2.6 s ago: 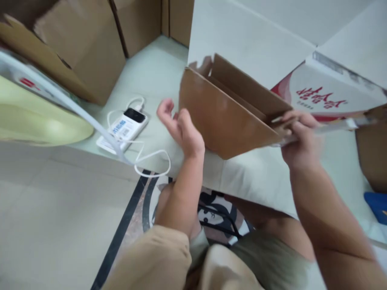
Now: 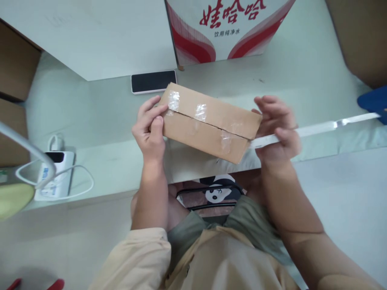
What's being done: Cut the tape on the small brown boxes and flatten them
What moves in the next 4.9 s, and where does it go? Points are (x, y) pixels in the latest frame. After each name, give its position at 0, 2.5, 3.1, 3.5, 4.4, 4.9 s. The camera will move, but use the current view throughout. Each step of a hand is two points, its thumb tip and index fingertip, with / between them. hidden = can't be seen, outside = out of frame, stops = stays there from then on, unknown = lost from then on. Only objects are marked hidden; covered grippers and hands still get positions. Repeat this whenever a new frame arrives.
small brown cardboard box: (209, 123) (216, 101) (216, 101) (216, 102) (206, 109) (206, 110)
white utility knife: (314, 130) (280, 142) (280, 142) (281, 142) (288, 114) (317, 139)
right hand: (277, 128)/(258, 113) (239, 138)/(226, 126) (239, 138)/(227, 126) (240, 139)/(225, 127) (281, 118)/(280, 112) (278, 130)/(292, 116)

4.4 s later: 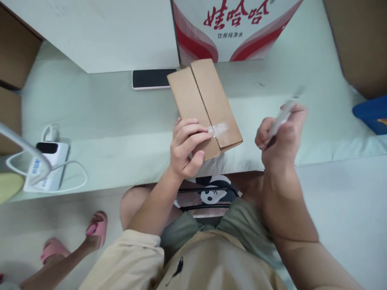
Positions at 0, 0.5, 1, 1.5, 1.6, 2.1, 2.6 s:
small brown cardboard box: (204, 107) (204, 108) (203, 106) (205, 107) (208, 108) (203, 106) (190, 98)
white utility knife: (284, 117) (311, 141) (243, 169) (239, 174) (243, 180) (274, 132) (245, 127)
left hand: (202, 153)/(213, 138) (201, 155)/(215, 137) (204, 155)/(213, 138) (203, 154)/(214, 139) (202, 152)/(214, 138) (193, 151)/(205, 137) (159, 142)/(153, 114)
right hand: (278, 120)/(277, 114) (273, 131)/(288, 117) (226, 157)/(217, 155) (224, 157)/(211, 156) (228, 161)/(217, 163) (258, 134)/(257, 121) (228, 141)/(242, 119)

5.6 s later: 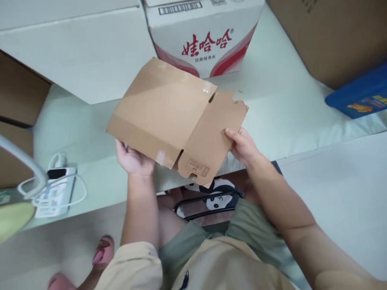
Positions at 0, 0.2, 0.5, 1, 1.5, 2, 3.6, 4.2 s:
small brown cardboard box: (178, 119) (178, 126) (250, 116) (277, 12) (277, 12) hidden hidden hidden
small brown cardboard box: hidden hidden hidden hidden (44, 66) (44, 66) (204, 141) (181, 145)
left hand: (119, 130)/(135, 127) (131, 131)/(140, 129) (131, 128)/(146, 129) (129, 127)/(143, 130) (104, 133)/(106, 150) (31, 161)/(43, 174) (93, 151)/(137, 148) (129, 133)/(132, 128)
right hand: (223, 130)/(221, 131) (220, 133)/(221, 134) (289, 139)/(290, 148) (284, 61)/(290, 63) (205, 120)/(204, 120) (68, 142)/(63, 143) (195, 138)/(206, 117) (217, 132)/(214, 121)

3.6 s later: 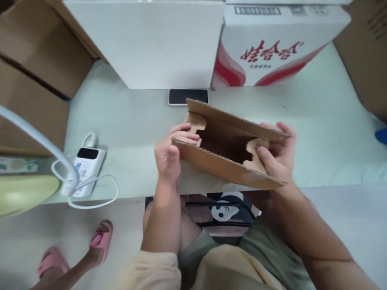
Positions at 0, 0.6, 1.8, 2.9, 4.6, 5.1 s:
small brown cardboard box: (227, 147) (201, 145) (215, 124) (230, 118) (224, 117) (192, 116)
white utility knife: (263, 154) (263, 154) (263, 154) hidden (332, 145) (281, 141)
left hand: (171, 142)/(196, 145) (185, 127)/(186, 122) (242, 163)/(242, 143) (256, 164)/(246, 155) (245, 166)/(245, 152) (193, 141)/(192, 130)
right hand: (254, 146)/(267, 127) (279, 145)/(271, 132) (262, 175)/(250, 153) unknown

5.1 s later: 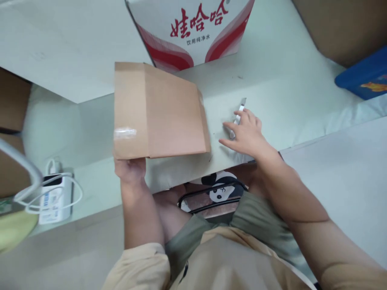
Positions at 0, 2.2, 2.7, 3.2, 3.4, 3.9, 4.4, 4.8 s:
small brown cardboard box: (162, 113) (194, 158) (204, 170) (187, 114) (198, 113) (226, 106) outside outside
right hand: (218, 141)/(222, 125) (228, 128)/(223, 111) (237, 113)/(227, 104) (244, 101)/(231, 102) (231, 116)/(228, 110) (264, 117)/(262, 112) (311, 63)/(322, 64) (239, 73)/(240, 68)

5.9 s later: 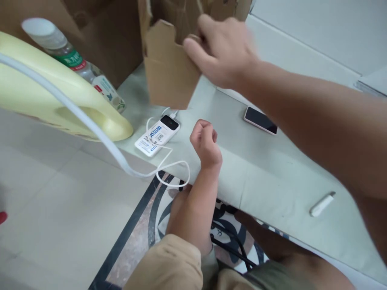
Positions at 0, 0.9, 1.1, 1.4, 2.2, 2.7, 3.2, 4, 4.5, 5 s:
small brown cardboard box: (175, 52) outside outside outside outside outside outside outside outside outside
white utility knife: (322, 205) (322, 205) (322, 205) (322, 205) (322, 205) (322, 205) (322, 197) (384, 269) (355, 272) hidden
left hand: (211, 122)/(208, 137) (335, 175)/(306, 171) (319, 173)/(312, 154) (303, 165)/(297, 160) (304, 157)/(287, 163) (297, 172)/(285, 170) (337, 205)/(351, 198) (339, 207)/(347, 193) (341, 208)/(343, 193) (342, 208)/(344, 190)
right hand: (189, 34)/(205, 54) (369, 208)/(382, 208) outside/(365, 215) (383, 228)/(351, 217) outside (358, 217)/(348, 194) (337, 199)/(330, 193) outside (373, 256)/(380, 246) unknown

